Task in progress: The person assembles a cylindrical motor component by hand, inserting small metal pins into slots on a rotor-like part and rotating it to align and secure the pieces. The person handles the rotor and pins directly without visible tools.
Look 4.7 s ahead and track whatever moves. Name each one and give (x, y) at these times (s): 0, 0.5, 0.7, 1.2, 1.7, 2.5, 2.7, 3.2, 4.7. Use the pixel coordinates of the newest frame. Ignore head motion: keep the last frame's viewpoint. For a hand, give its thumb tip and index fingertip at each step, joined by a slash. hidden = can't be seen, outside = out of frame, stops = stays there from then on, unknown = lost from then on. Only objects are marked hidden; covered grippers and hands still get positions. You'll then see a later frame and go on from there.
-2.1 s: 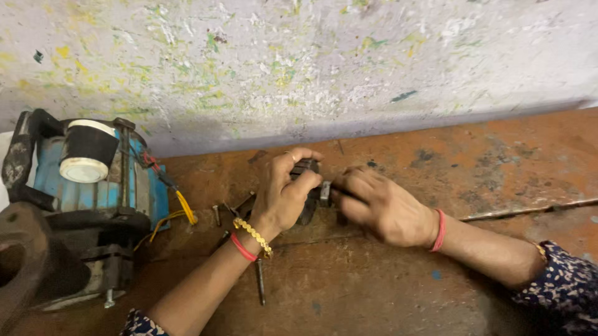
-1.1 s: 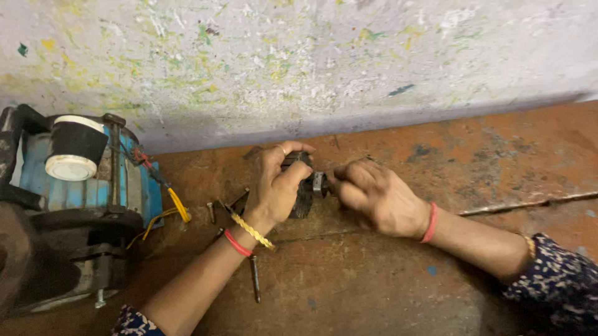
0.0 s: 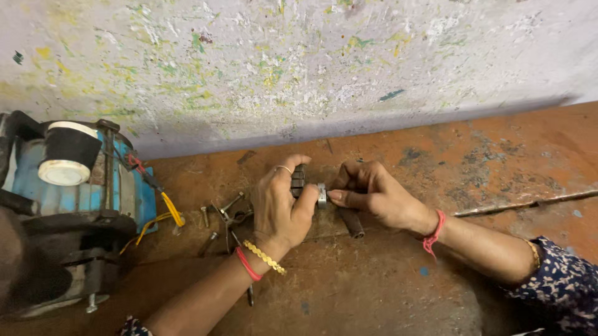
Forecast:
dark brown sandpaper strip: (350, 217) (338, 206) (349, 219) (340, 213) (344, 213) (351, 212) (352, 212) hidden (381, 187)
left hand: (311, 184)/(306, 161) (299, 176)/(300, 159) (309, 184)/(304, 161) (297, 173)/(301, 156) (295, 166)/(301, 158) (289, 168)/(298, 160) (295, 172)/(295, 157) (289, 164)/(299, 160) (303, 185)/(302, 162)
right hand: (329, 197)/(331, 200) (330, 201)/(335, 190) (328, 197)/(332, 200) (333, 200)/(339, 193) (339, 204)/(326, 187) (339, 208)/(329, 186) (338, 191)/(344, 192) (348, 200)/(333, 183) (368, 167)/(369, 173)

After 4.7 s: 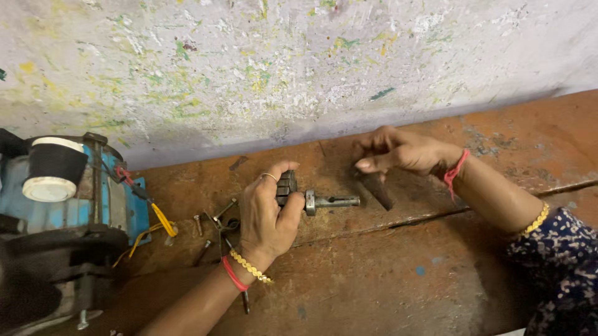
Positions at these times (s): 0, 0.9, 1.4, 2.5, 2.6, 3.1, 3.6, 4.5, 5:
slotted metal rotor with shaft: (293, 196) (302, 194) (303, 195) (307, 207) (307, 207) (312, 212) stops
dark brown sandpaper strip: (375, 188) (347, 198) hidden (343, 227) (340, 228) (342, 233) (342, 233) (344, 235) (347, 232)
left hand: (295, 190)/(294, 166) (305, 195)/(305, 174) (312, 192)/(311, 179) (330, 225)/(313, 183) (324, 220)/(312, 180) (322, 222)/(314, 184) (328, 219)/(314, 182) (324, 217)/(313, 184) (331, 220)/(314, 183)
right hand: (361, 168)/(362, 174) (320, 215)/(315, 204) (318, 207)/(319, 194) (318, 196)/(316, 209) (316, 196)/(314, 207) (319, 204)/(318, 197) (320, 214)/(312, 209) (318, 218)/(315, 208) (318, 208)/(323, 218)

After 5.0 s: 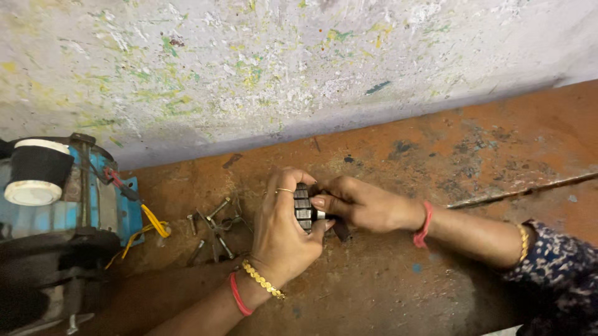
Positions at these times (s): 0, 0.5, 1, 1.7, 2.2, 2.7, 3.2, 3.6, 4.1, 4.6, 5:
slotted metal rotor with shaft: (305, 209) (306, 209) (310, 211) (306, 212) (310, 214) (306, 209) (311, 214) (308, 212) (303, 211) (312, 213) (319, 217)
dark brown sandpaper strip: (342, 230) (343, 229) (342, 233) (339, 232) (334, 232) (337, 234) (338, 234) (340, 234) (335, 224) (341, 207) (346, 193)
left hand: (325, 218)/(307, 181) (327, 219)/(309, 180) (325, 220)/(309, 184) (330, 221)/(308, 183) (326, 222)/(312, 186) (322, 211)/(308, 183) (329, 222)/(312, 187) (319, 211)/(308, 183) (329, 213)/(306, 182) (331, 220)/(312, 184) (332, 224)/(318, 186)
right hand: (312, 206)/(318, 216) (312, 201)/(327, 222) (314, 196)/(327, 212) (313, 199)/(303, 207) (317, 210)/(304, 186) (322, 228)/(322, 223) (316, 196)/(306, 193) (322, 218)/(314, 211) (322, 210)/(308, 206) (329, 159)/(342, 170) (332, 188)/(342, 189)

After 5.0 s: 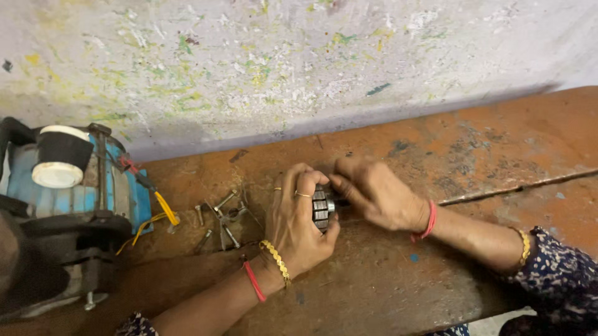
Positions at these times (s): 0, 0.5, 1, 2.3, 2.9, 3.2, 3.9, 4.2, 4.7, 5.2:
slotted metal rotor with shaft: (321, 207) (318, 200) (312, 193) (311, 192) (315, 195) (313, 195) (315, 195) (315, 198) (313, 197) (316, 201)
dark brown sandpaper strip: (347, 187) (353, 172) (358, 189) (350, 183) (343, 188) (356, 214) (338, 183) (338, 185) (338, 184) (364, 206)
left hand: (333, 215)/(321, 177) (329, 215)/(320, 176) (338, 221)/(314, 164) (324, 203)/(311, 158) (322, 208)/(313, 161) (326, 205)/(313, 161) (328, 206)/(313, 159) (328, 208)/(313, 161) (325, 209)/(312, 162) (334, 204)/(317, 164)
right hand: (334, 181)/(343, 182) (343, 178)/(347, 171) (343, 196)/(338, 181) (327, 195)/(321, 188) (319, 191)/(308, 191) (321, 183)/(312, 185) (319, 192)/(313, 196) (321, 189)/(314, 195) (319, 192)/(307, 188) (322, 187)/(316, 194)

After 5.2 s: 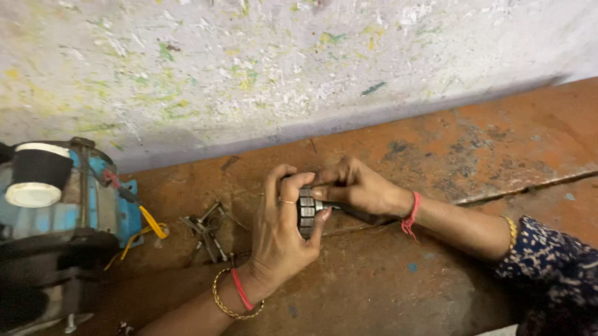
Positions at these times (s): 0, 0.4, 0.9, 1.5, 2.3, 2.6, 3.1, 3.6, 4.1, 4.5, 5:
dark brown sandpaper strip: (358, 214) (346, 198) (333, 179) (358, 214) hidden hidden hidden (333, 144) (341, 187) (333, 186) (332, 183)
left hand: (326, 212)/(306, 173) (320, 219)/(308, 171) (324, 208)/(307, 168) (322, 217)/(307, 172) (322, 221)/(310, 173) (324, 219)/(310, 174) (322, 218)/(307, 174) (310, 227)/(306, 165) (303, 225)/(296, 148) (314, 223)/(300, 143) (316, 223)/(294, 134)
right hand: (313, 195)/(309, 202) (333, 219)/(315, 203) (336, 197)/(330, 181) (318, 201)/(318, 193) (314, 202)/(305, 198) (313, 191)/(315, 199) (316, 187)/(319, 193) (337, 153)/(324, 144) (317, 201)/(310, 187) (307, 205)/(295, 187) (306, 200)/(299, 190)

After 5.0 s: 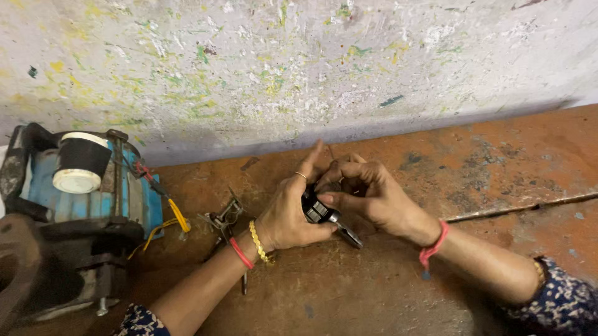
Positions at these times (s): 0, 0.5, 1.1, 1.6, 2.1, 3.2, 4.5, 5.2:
dark brown sandpaper strip: (351, 188) (349, 187) (372, 171) (364, 198) (349, 191) (357, 193) (365, 193) (369, 178)
left hand: (334, 226)/(318, 139) (334, 222)/(325, 144) (334, 223)/(324, 150) (326, 207)/(323, 177) (326, 204)/(323, 189) (323, 209)/(326, 181) (326, 206)/(326, 180) (349, 215)/(346, 191)
right hand: (326, 202)/(319, 193) (323, 198)/(321, 188) (350, 174)/(348, 172) (335, 198)/(337, 185) (327, 189)/(332, 186) (332, 187)/(340, 183) (343, 194)/(352, 189) (345, 189)/(348, 184)

